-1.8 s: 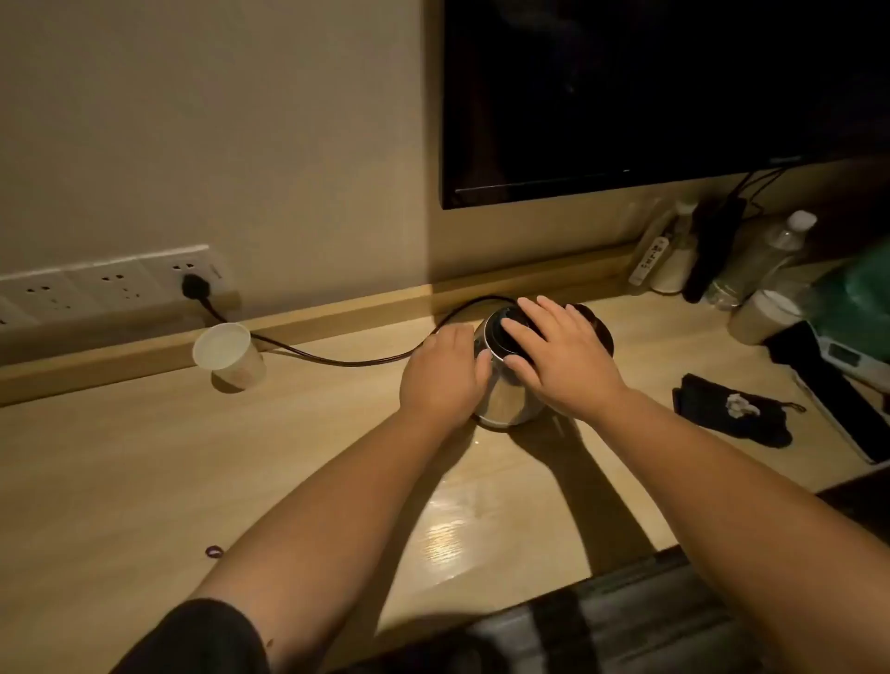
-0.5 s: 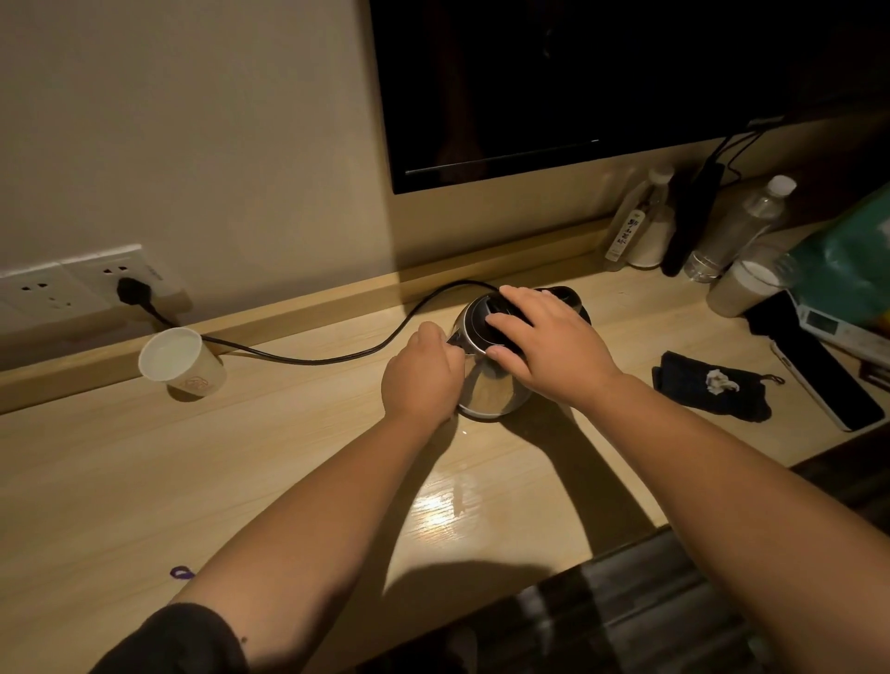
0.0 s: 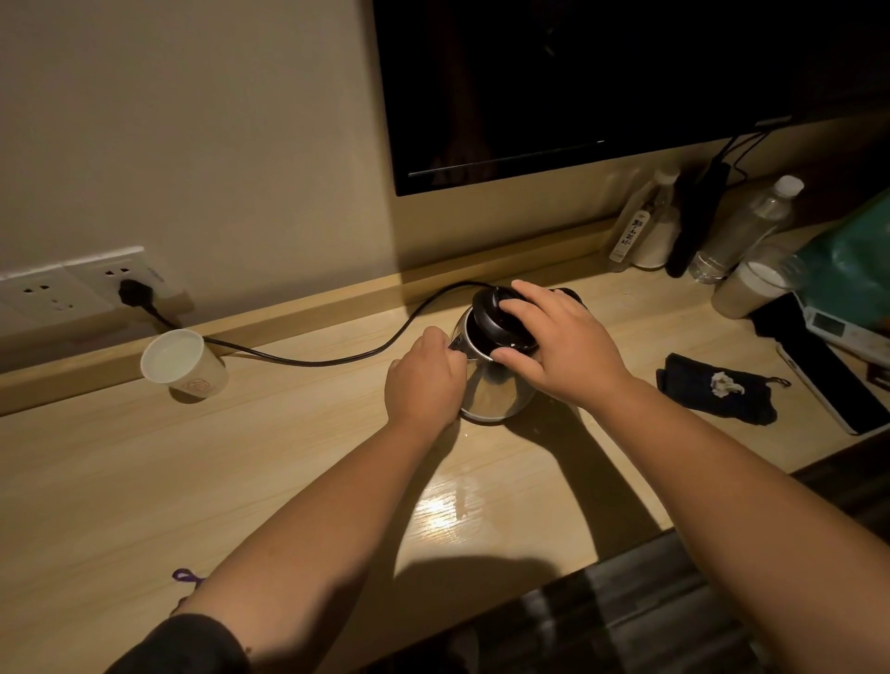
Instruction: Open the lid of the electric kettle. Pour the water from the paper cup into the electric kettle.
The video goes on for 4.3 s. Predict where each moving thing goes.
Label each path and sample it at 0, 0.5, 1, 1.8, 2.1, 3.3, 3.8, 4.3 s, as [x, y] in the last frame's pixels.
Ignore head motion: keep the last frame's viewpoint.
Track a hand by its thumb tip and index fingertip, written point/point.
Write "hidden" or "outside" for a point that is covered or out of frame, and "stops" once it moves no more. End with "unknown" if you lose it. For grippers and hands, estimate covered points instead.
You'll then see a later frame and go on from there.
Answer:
left hand: [446, 347]/[447, 353] [443, 349]/[449, 357] [442, 351]/[448, 357] [428, 349]/[433, 358] [424, 345]/[426, 359] [151, 437]/[91, 411] [220, 380]/[161, 352] [201, 387]/[146, 368]
right hand: [496, 347]/[503, 303] [537, 307]/[534, 276] [600, 279]/[584, 277] [591, 279]/[562, 284] [597, 300]/[569, 293] [228, 403]/[239, 378] [244, 399]/[257, 364] [243, 404]/[261, 363]

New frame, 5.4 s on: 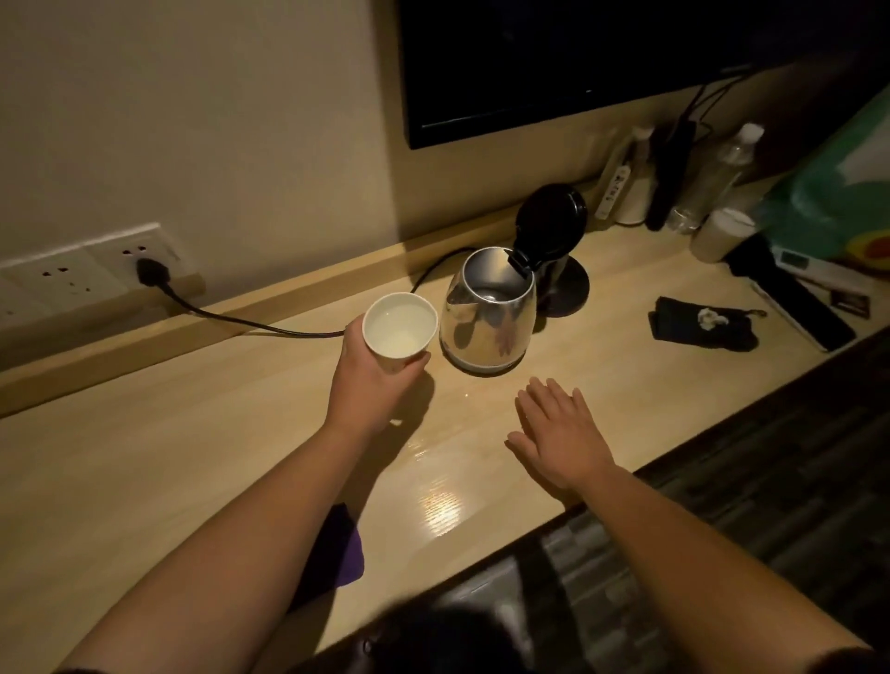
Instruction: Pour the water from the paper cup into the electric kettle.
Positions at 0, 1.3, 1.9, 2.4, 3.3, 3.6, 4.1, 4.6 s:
white paper cup: [399, 332] [446, 271] [451, 265] [454, 262] [462, 260] stops
left hand: [428, 355]/[370, 310] [463, 299]/[422, 244] [463, 293]/[438, 238] [466, 293]/[442, 235] [468, 291]/[453, 231] [466, 291]/[456, 231] stops
right hand: [511, 428]/[520, 388] [551, 408]/[548, 375] stops

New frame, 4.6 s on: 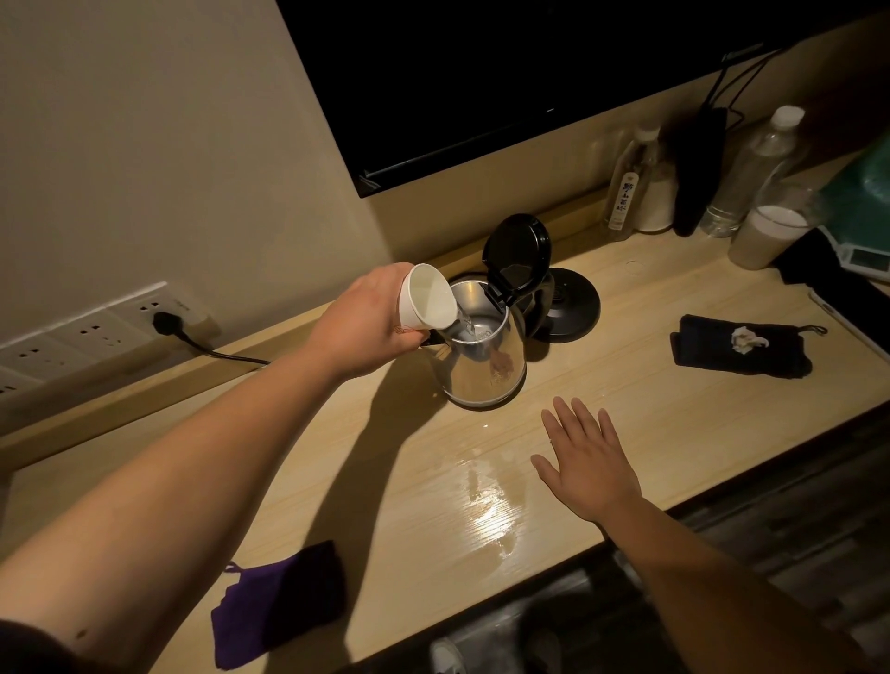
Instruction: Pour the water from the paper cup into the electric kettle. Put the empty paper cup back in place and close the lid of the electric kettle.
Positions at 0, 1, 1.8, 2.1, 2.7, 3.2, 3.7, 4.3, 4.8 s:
white paper cup: [426, 299] [426, 295] [426, 288] [428, 287] [430, 287] [438, 292] [446, 296] [319, 416] [163, 450]
left hand: [423, 332]/[419, 271] [423, 332]/[421, 268] [421, 323]/[422, 258] [422, 324]/[422, 257] [423, 322]/[427, 254] [424, 325]/[443, 254] [424, 314]/[455, 259] [338, 429]/[293, 388] [165, 476]/[140, 426]
right hand: [537, 449]/[547, 408] [538, 449]/[547, 408] [538, 449]/[547, 408] [538, 449]/[547, 408] [539, 450]/[547, 407] [536, 448]/[548, 412] [538, 449]/[548, 412] [393, 407]/[387, 385] [173, 419]/[159, 421]

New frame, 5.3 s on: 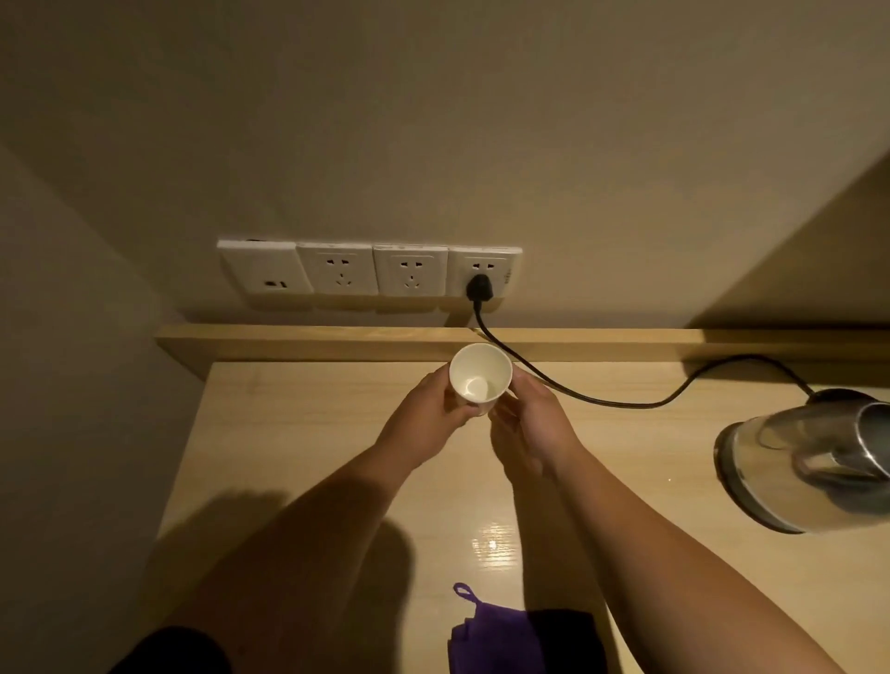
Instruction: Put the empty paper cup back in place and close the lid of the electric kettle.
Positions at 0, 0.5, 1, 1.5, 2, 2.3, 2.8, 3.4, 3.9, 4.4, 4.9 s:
left hand: [483, 407]/[466, 361] [478, 401]/[459, 349] [458, 442]/[442, 391] [521, 478]/[500, 410] [768, 544]/[735, 470] [886, 550]/[852, 473] [864, 504]/[853, 433] [847, 501]/[854, 430] [845, 501]/[850, 432] [849, 499]/[847, 432] [849, 508]/[843, 439]
right hand: [504, 369]/[486, 362] [506, 360]/[487, 354] [524, 425]/[537, 391] [587, 479]/[590, 438] [827, 579]/[804, 572] outside outside outside/[889, 429] outside/[885, 441] outside/[882, 439] outside/[878, 436]

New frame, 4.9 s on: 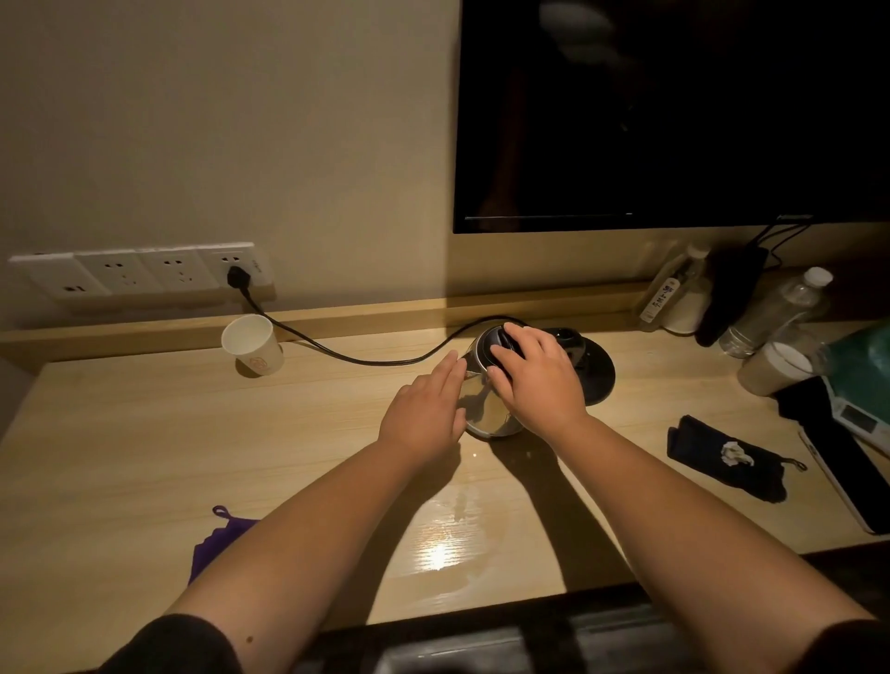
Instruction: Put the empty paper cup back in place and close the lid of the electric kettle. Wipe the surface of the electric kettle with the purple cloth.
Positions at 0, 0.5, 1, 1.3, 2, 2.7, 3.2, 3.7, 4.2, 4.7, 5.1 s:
steel electric kettle with black lid: [498, 381] [499, 380] [499, 380] [499, 380] [499, 380] [499, 380] [501, 382] [485, 402] [480, 403] [481, 405] [473, 408]
purple cloth: [221, 545] [221, 545] [257, 568] [250, 559] [252, 614] [285, 470] [377, 392] [399, 373] [408, 362] [440, 352] [417, 364]
left hand: [464, 400]/[461, 352] [337, 481]/[329, 436] [250, 562]/[240, 515] [273, 559]/[279, 508] [273, 630]/[277, 582] [296, 472]/[298, 434] [378, 397]/[372, 374] [398, 380]/[389, 363] [414, 368]/[410, 342] [447, 372]/[446, 342] [416, 364]/[418, 357]
right hand: [492, 365]/[496, 349] [462, 399]/[459, 366] [304, 566]/[314, 528] [294, 561]/[302, 524] [288, 614]/[303, 573] [461, 436]/[477, 418] [547, 322]/[580, 341] [470, 328]/[490, 307] [467, 331]/[472, 304] [464, 327]/[468, 303] [466, 335]/[470, 307]

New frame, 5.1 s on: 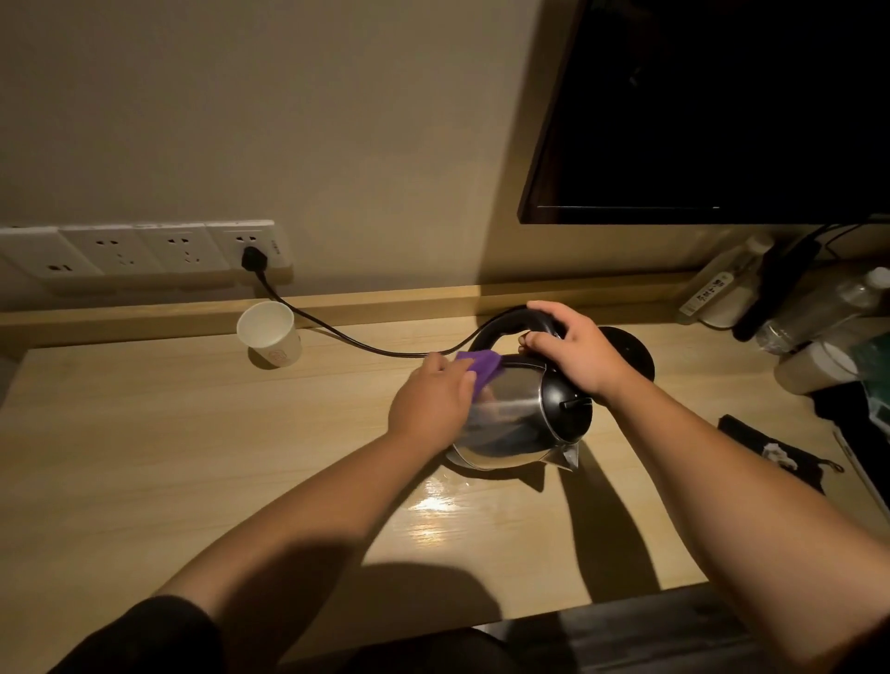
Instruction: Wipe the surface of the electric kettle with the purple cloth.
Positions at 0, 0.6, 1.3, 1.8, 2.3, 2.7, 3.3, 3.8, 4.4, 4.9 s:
steel electric kettle with black lid: [517, 410] [512, 410] [515, 401] [510, 398] [510, 391] [512, 389] [514, 412] [508, 413] [509, 410] [502, 402]
purple cloth: [476, 371] [542, 383] [517, 372] [443, 383] [514, 387] [427, 411] [465, 355] [469, 364] [436, 392] [436, 431]
left hand: [467, 367]/[465, 357] [539, 412]/[534, 377] [513, 395]/[506, 361] [439, 397]/[428, 367] [509, 425]/[505, 383] [427, 433]/[418, 401] [463, 341]/[471, 324] [467, 350]/[468, 364] [435, 407]/[426, 383] [440, 457]/[430, 423]
right hand: [525, 338]/[525, 305] [529, 333]/[533, 302] [557, 334]/[562, 316] [560, 335]/[562, 328] [567, 335]/[566, 340] [570, 339]/[569, 346] [555, 341]/[557, 318] [545, 340]/[547, 312] [547, 341]/[552, 327] [558, 347]/[556, 344]

